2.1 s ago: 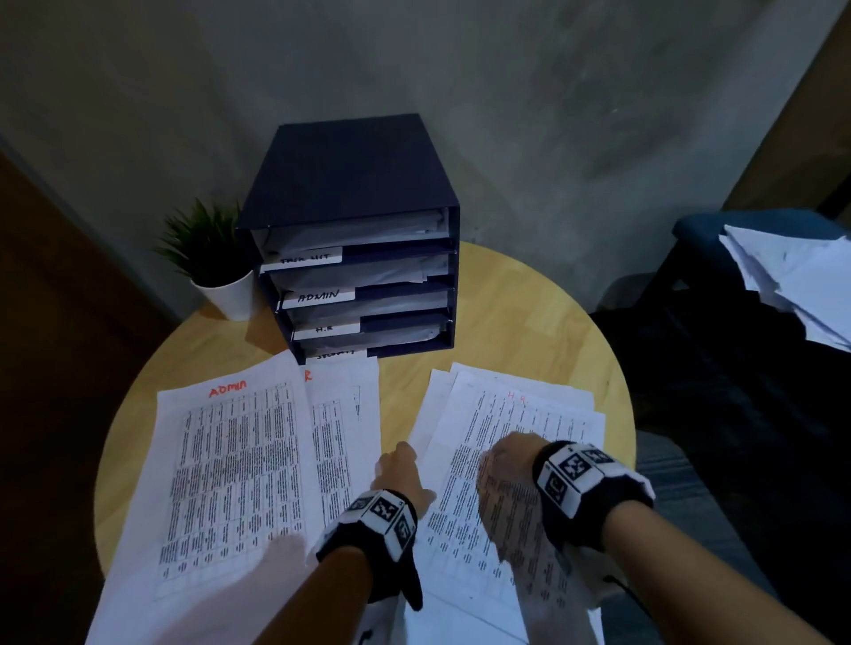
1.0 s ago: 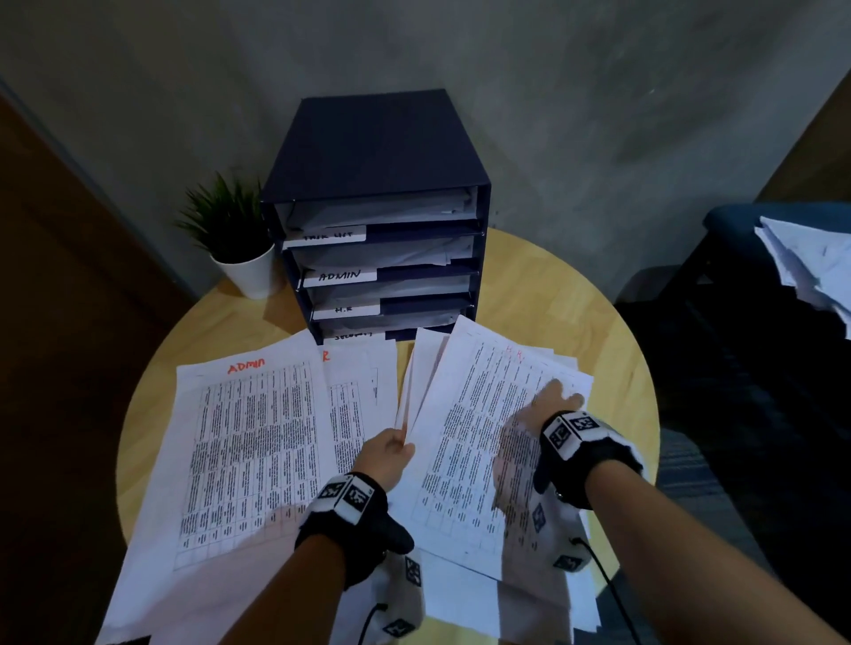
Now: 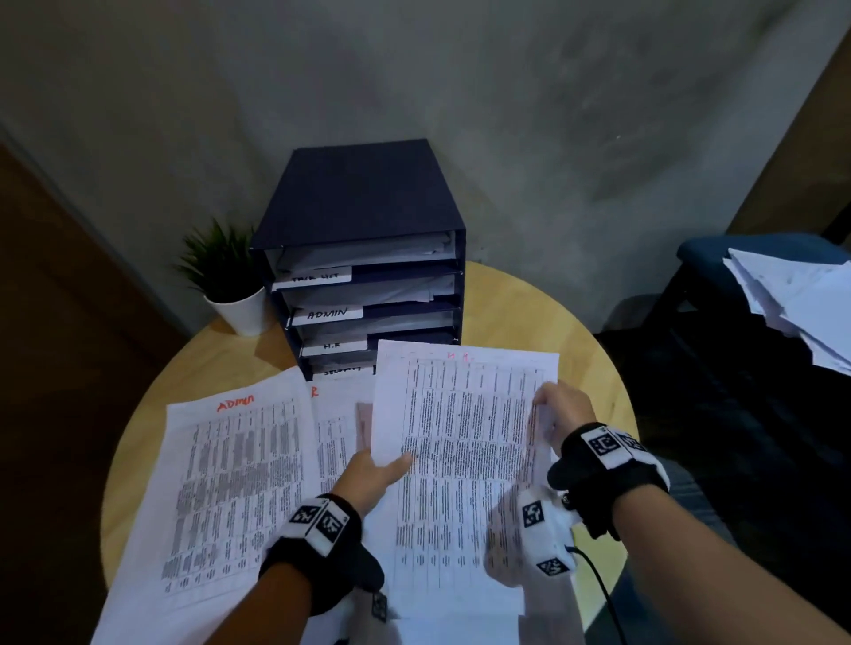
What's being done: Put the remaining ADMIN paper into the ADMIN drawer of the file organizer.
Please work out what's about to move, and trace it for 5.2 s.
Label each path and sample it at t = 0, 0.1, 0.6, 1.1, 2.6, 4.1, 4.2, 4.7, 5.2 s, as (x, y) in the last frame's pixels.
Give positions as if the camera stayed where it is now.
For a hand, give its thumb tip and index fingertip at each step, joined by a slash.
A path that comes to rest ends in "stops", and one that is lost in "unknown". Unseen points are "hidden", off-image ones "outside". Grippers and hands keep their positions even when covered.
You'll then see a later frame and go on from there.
printed papers marked H.R: (460, 468) (452, 469) (395, 441) (363, 435) (378, 333) (409, 320) (414, 321) (416, 321) (396, 325)
left hand: (412, 455)/(410, 452) (395, 457)/(387, 457) (337, 439)/(315, 445) (315, 471)/(307, 469) (341, 360)/(350, 364) (391, 325)/(406, 321) (392, 326)/(400, 321) (393, 334)/(403, 326) (355, 372)/(366, 329)
right hand: (539, 401)/(540, 399) (517, 411)/(517, 415) (464, 452)/(452, 439) (429, 434)/(417, 428) (419, 367)/(424, 352) (423, 369)/(430, 335) (425, 371)/(429, 335) (424, 377)/(430, 335) (427, 380)/(430, 335)

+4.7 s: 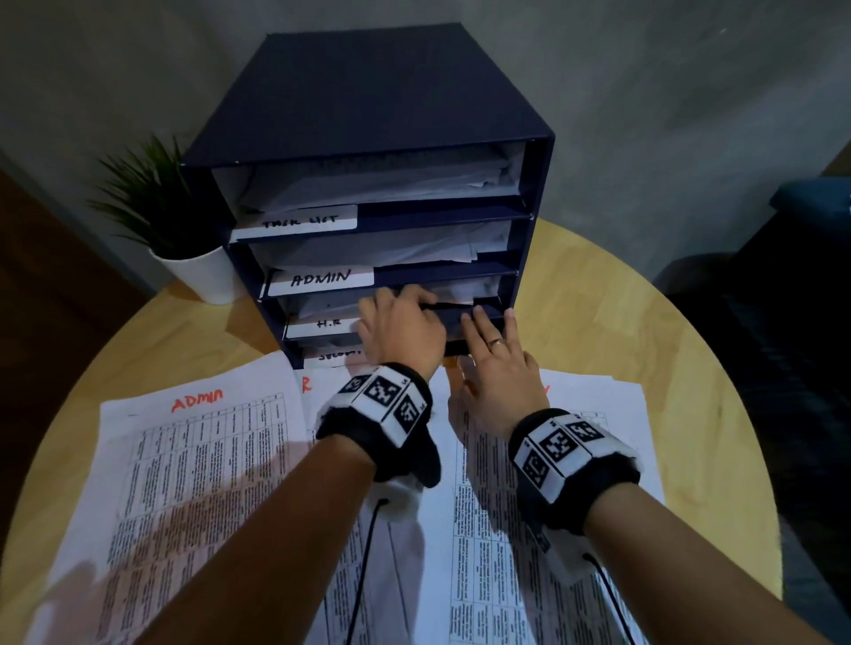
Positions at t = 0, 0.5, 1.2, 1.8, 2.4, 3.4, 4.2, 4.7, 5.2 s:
printed papers marked H.R: (452, 290) (421, 295) (431, 289) (420, 292) hidden hidden hidden hidden hidden
printed papers marked ADMIN: (525, 539) (525, 539) (525, 539) (525, 539) (525, 539) (573, 521) (630, 554) (587, 510) (477, 505)
left hand: (418, 308)/(430, 297) (363, 359)/(377, 299) (436, 329)/(441, 288) (386, 343)/(400, 298) (444, 406)/(430, 377) (461, 356)/(456, 360) (379, 294)/(373, 281) (377, 460)/(350, 410) (342, 522)/(321, 474)
right hand: (460, 369)/(468, 309) (464, 374)/(468, 309) (459, 368)/(467, 310) (512, 373)/(510, 315) (558, 476)/(554, 438) (593, 440)/(650, 385) (683, 366)/(665, 345) (717, 332)/(708, 292) (568, 447)/(591, 484)

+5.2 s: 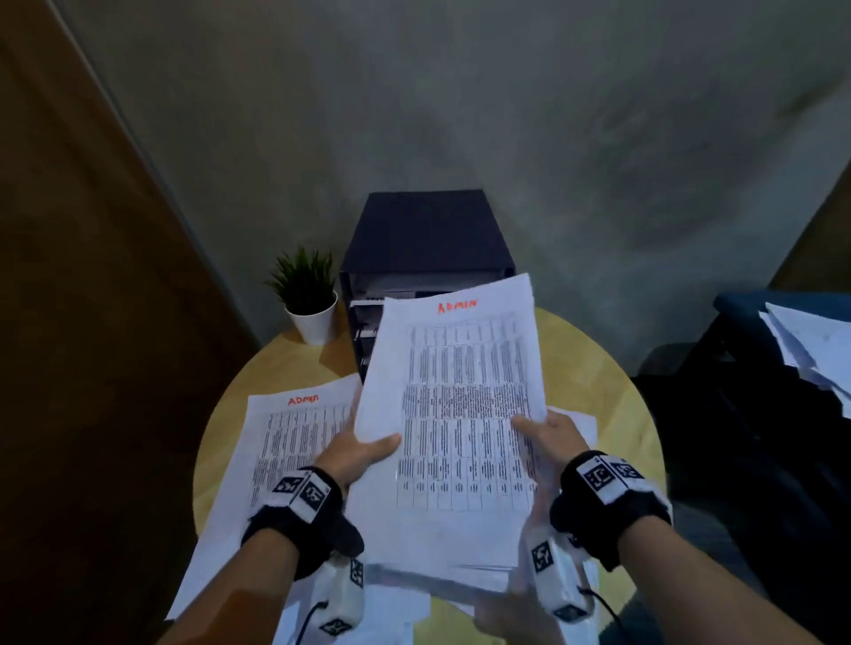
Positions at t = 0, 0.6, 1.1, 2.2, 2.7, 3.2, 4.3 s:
printed papers marked ADMIN: (459, 419) (437, 466) (428, 416) (440, 398) (444, 346) (438, 324) (443, 315)
left hand: (397, 440)/(384, 427) (379, 491)/(353, 491) (365, 446)/(361, 440) (378, 408)/(369, 394) (388, 361)/(401, 362) (380, 313)/(385, 318) (425, 323)/(421, 328)
right hand: (511, 416)/(518, 429) (489, 461)/(500, 475) (472, 401)/(474, 410) (505, 381)/(499, 385) (505, 371)/(500, 358) (478, 355)/(486, 346) (468, 333)/(464, 314)

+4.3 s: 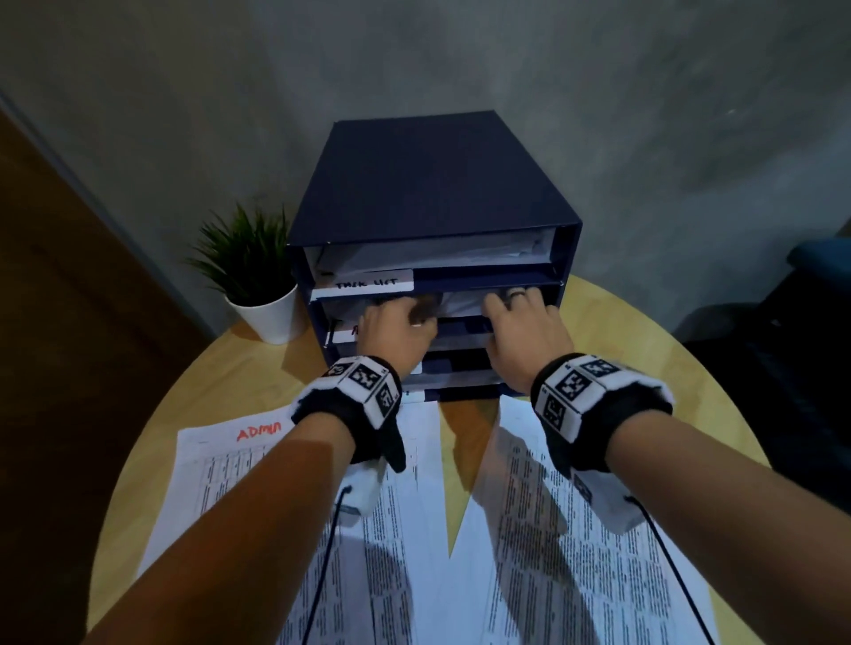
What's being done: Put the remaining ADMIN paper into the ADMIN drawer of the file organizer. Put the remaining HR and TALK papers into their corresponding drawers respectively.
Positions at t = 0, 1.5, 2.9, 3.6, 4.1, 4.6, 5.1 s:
printed papers marked ADMIN: (459, 305) (441, 304) (439, 307) hidden hidden hidden hidden
printed papers marked ADMIN: (219, 485) (219, 485) (219, 485) (219, 485) (265, 572) (259, 549) (269, 555)
left hand: (430, 315)/(423, 321) (358, 330)/(356, 327) (397, 350)/(393, 302) (218, 569)/(214, 586) outside/(148, 609) (151, 642)/(117, 611) (92, 513)/(112, 482)
right hand: (497, 329)/(488, 299) (492, 339)/(497, 302) (471, 330)/(479, 298) (347, 523)/(353, 547) (348, 556)/(348, 584) (336, 587)/(351, 530) (371, 581)/(365, 535)

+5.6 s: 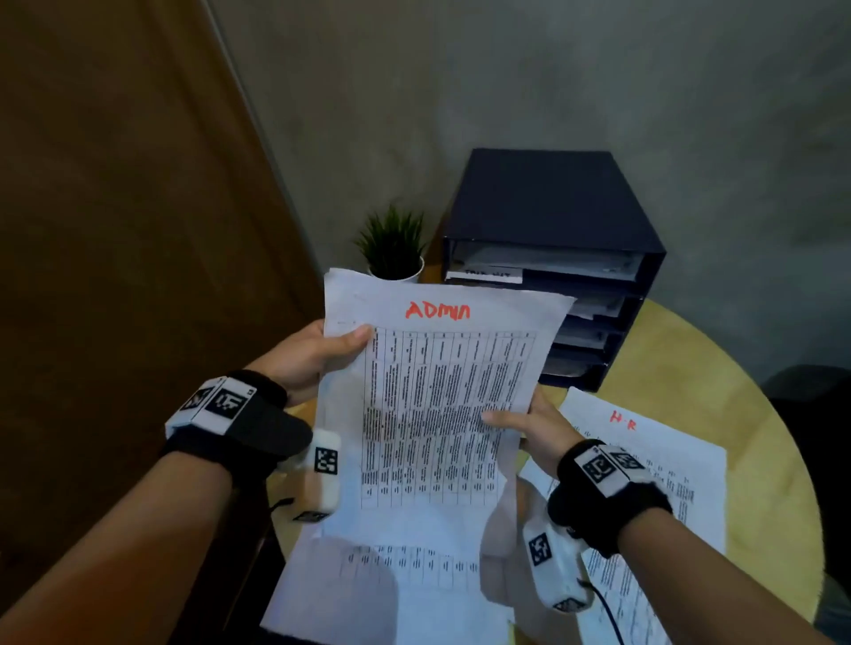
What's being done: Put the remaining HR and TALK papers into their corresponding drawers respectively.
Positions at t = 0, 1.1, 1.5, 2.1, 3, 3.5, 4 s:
printed papers marked ADMIN: (432, 426) (502, 437) (515, 426) (538, 358) (538, 308) (544, 302) (556, 303)
left hand: (374, 343)/(397, 323) (425, 419)/(422, 390) (436, 413)/(440, 384) (464, 360)/(464, 349) (494, 316)/(492, 321) (501, 301)/(507, 312) (518, 298)/(525, 297)
right hand: (478, 415)/(500, 366) (557, 418)/(563, 421) (581, 393)/(580, 393) (601, 361)/(587, 358) (605, 332)/(625, 314) (565, 355)/(566, 326) (583, 366)/(580, 320)

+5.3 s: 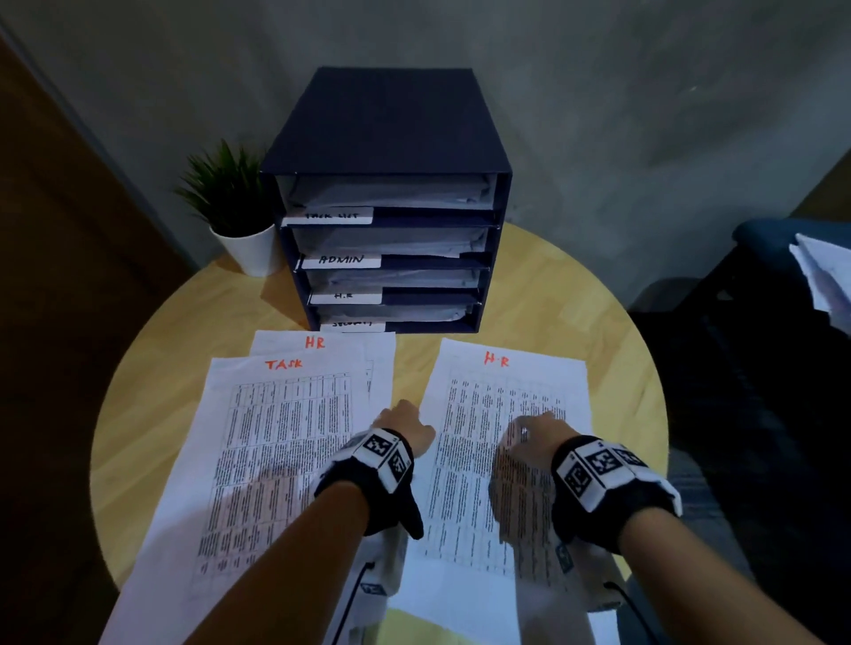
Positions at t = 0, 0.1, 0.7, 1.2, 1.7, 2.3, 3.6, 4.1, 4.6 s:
printed papers marked H.R: (499, 465) (499, 465) (499, 466) (495, 439) (456, 417) (384, 410) (402, 305) (391, 292) (393, 282)
left hand: (423, 429)/(412, 412) (421, 428)/(409, 421) (432, 437)/(426, 425) (439, 406)/(425, 410) (405, 422)/(384, 413) (324, 421)/(307, 413) (348, 341)/(354, 337) (340, 321)/(329, 334) (330, 287)/(326, 301)
right hand: (510, 437)/(519, 432) (516, 440)/(518, 428) (534, 461)/(516, 427) (525, 416)/(563, 374) (530, 404)/(525, 395) (454, 378)/(447, 375) (454, 336)/(454, 325) (433, 318)/(447, 299) (438, 327)/(453, 277)

